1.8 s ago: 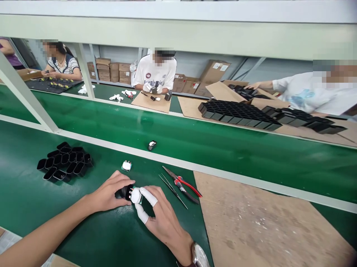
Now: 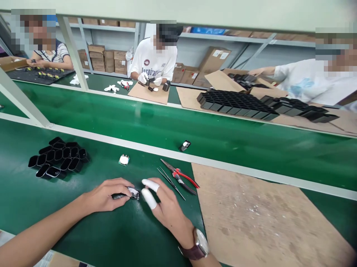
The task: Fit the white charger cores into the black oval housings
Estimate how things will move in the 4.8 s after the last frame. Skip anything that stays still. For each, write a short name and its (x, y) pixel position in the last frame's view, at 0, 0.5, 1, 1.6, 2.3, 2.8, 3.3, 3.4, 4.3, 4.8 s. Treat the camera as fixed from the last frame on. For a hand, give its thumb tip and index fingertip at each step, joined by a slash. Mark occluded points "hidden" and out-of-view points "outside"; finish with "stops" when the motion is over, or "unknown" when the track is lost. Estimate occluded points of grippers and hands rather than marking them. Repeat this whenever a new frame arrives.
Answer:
black oval housing: (126, 194) (132, 194) (121, 196) (120, 196) (129, 196) (148, 194) (162, 206) (163, 208) (137, 151) (123, 139)
white charger core: (134, 193) (135, 192) (125, 194) (123, 194) (132, 194) hidden hidden hidden (137, 147) (122, 136)
metal tweezers: (172, 183) (160, 175) (138, 191) (136, 193) (151, 180) (160, 179) (160, 179) (160, 179) (156, 168) (156, 168)
left hand: (127, 198)/(132, 198) (129, 198)/(131, 199) (128, 198)/(129, 186) (128, 199)/(129, 185) (129, 199)/(135, 191) (132, 186)/(132, 185) (136, 185)/(134, 189) (135, 185)/(134, 186) (120, 147)/(121, 146) (102, 137)/(98, 131)
right hand: (146, 190)/(142, 180) (169, 184)/(160, 179) (150, 196)/(144, 201) (151, 199)/(144, 207) (162, 187)/(154, 182) (136, 201)/(141, 179) (137, 198)/(140, 180) (138, 198)/(140, 179) (166, 180)/(158, 171) (155, 180)/(152, 172)

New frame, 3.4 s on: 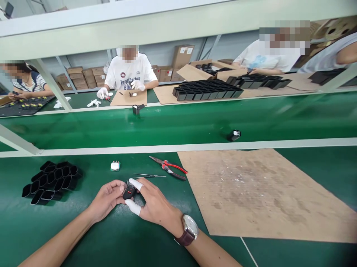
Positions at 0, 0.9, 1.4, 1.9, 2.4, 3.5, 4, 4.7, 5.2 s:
black oval housing: (129, 191) (113, 156) (208, 140) stops
white charger core: hidden (112, 152) (209, 137) stops
black oval housing: hidden hidden hidden (79, 170) (117, 186) (119, 187) (119, 190) stops
white charger core: (115, 166) (115, 166) (115, 166) (115, 168) (134, 190) (134, 189) (127, 191) stops
metal tweezers: (150, 175) (145, 166) (143, 166) (149, 175) stops
left hand: (125, 186)/(126, 188) (108, 155)/(109, 154) (90, 150)/(86, 146) (85, 175)/(84, 177) (123, 193)/(125, 176) (122, 199)/(122, 174) (122, 195)/(123, 174) stops
right hand: (131, 197)/(129, 179) (157, 175)/(148, 169) (146, 177)/(141, 171) (116, 173)/(113, 168) (136, 195)/(128, 182) (144, 191)/(132, 182) (137, 197)/(129, 187) (135, 197)/(127, 186) (135, 197)/(126, 185)

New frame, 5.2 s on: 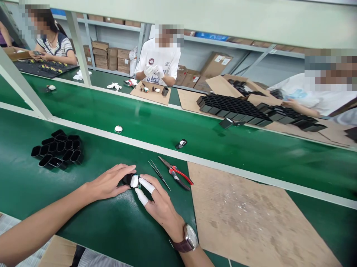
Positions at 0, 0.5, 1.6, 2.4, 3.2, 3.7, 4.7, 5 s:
black oval housing: (128, 179) (129, 182) (139, 190) (140, 184) (139, 184) (131, 180) stops
white charger core: (134, 181) (134, 182) (140, 187) (143, 182) (137, 179) (133, 177) (137, 179) (137, 179)
white charger core: (118, 129) (118, 129) (118, 129) (132, 161) stops
metal tweezers: (160, 175) (160, 175) (160, 175) (160, 175) (148, 172) (144, 173) (145, 179) (144, 181)
left hand: (128, 185)/(136, 166) (130, 188)/(138, 171) (144, 142)/(146, 131) (132, 168)/(133, 157) (134, 188)/(143, 176) (131, 181)/(137, 174) (136, 186)/(138, 178) (135, 186)/(138, 178)
right hand: (141, 189)/(139, 177) (140, 191)/(137, 184) (136, 194)/(133, 182) (146, 185)/(145, 172) (151, 179)/(146, 174) (157, 183)/(148, 172) (156, 185)/(151, 189) (154, 186)/(150, 194)

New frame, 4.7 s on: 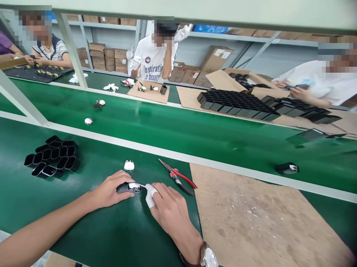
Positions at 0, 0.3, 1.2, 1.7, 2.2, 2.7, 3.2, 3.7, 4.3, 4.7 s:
white charger core: (134, 186) (133, 187) (136, 187) (132, 187) (127, 188) (126, 187) (126, 188) (129, 188) (132, 188) (129, 188)
metal tweezers: (143, 186) (141, 188) (150, 181) (141, 189) (137, 194) (136, 193) (137, 191) (140, 189) (155, 180) (148, 184)
left hand: (133, 194)/(135, 185) (133, 194)/(135, 185) (131, 196)/(136, 187) (130, 194)/(132, 178) (131, 196)/(132, 178) (131, 195)/(132, 180) (131, 195)/(132, 179) (130, 195)/(131, 190) (131, 195)/(135, 189) (130, 193)/(131, 183)
right hand: (155, 192)/(149, 196) (153, 194)/(149, 202) (163, 186)/(156, 183) (152, 194)/(146, 191) (157, 208)/(147, 210) (153, 208)/(143, 212) (153, 205)/(145, 208) (154, 199)/(147, 200) (165, 187)/(159, 186) (163, 154)/(165, 144)

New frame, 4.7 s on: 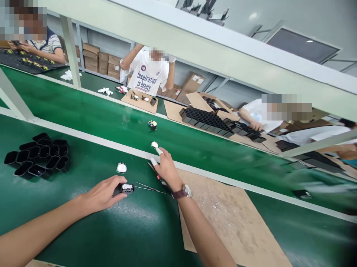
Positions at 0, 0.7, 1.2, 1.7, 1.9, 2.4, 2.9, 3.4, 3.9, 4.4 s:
black oval housing: (126, 189) (128, 187) (165, 191) (148, 140) (161, 145) stops
white charger core: (128, 187) (129, 185) (168, 181) (149, 137) (162, 142) stops
white charger core: (155, 145) (135, 169) (135, 168) (135, 168) (135, 168) (134, 168) (135, 183) (138, 183) (133, 189) (132, 191)
black oval housing: hidden hidden hidden hidden hidden hidden (102, 176) (121, 183) (121, 188) (119, 189)
metal tweezers: (151, 188) (151, 188) (151, 188) (150, 177) (148, 175) (152, 183) (156, 190) stops
left hand: (123, 194)/(125, 184) (125, 194)/(131, 191) (126, 172)/(125, 167) (118, 131)/(115, 123) (115, 133)/(110, 122) (72, 168)/(66, 161) (104, 180)/(99, 183) (123, 198)/(127, 173) (124, 195)/(129, 175) (124, 200)/(126, 182)
right hand: (154, 159)/(155, 150) (138, 176)/(134, 166) (147, 189)/(146, 180) (159, 187)/(152, 181) (159, 186)/(152, 181) (136, 176)/(136, 174) (137, 187)/(135, 184) (144, 187)/(141, 180) (139, 194)/(138, 184) (138, 196)/(138, 184)

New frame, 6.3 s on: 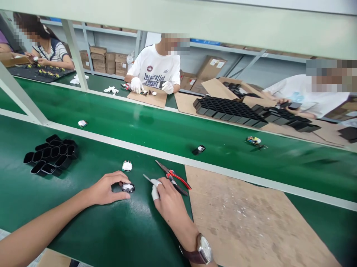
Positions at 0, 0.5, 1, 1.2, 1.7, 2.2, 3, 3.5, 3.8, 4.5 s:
white charger core: (128, 187) (127, 187) (127, 188) (127, 187) (127, 187) (131, 188) (131, 186) (134, 186) (136, 186) (140, 187)
black oval housing: (127, 189) (126, 189) (125, 190) (125, 190) (125, 189) (128, 191) (131, 189) (127, 176) (130, 177) (139, 190)
metal tweezers: (148, 179) (138, 187) (140, 187) (137, 187) (136, 187) (148, 178) (140, 175) (140, 177) (142, 173) (138, 173)
left hand: (130, 196)/(131, 186) (129, 197)/(131, 187) (129, 197)/(130, 187) (129, 197)/(131, 186) (128, 194)/(131, 186) (127, 196)/(131, 189) (130, 194)/(131, 194) (127, 169)/(126, 173) (128, 172)/(126, 173) (140, 178)/(149, 175)
right hand: (159, 189)/(152, 188) (150, 195)/(145, 202) (150, 192)/(146, 200) (146, 192)/(142, 199) (150, 199)/(143, 203) (159, 185)/(154, 179) (154, 185)/(147, 181) (152, 186)/(145, 178) (156, 186)/(150, 183) (156, 187)/(150, 186)

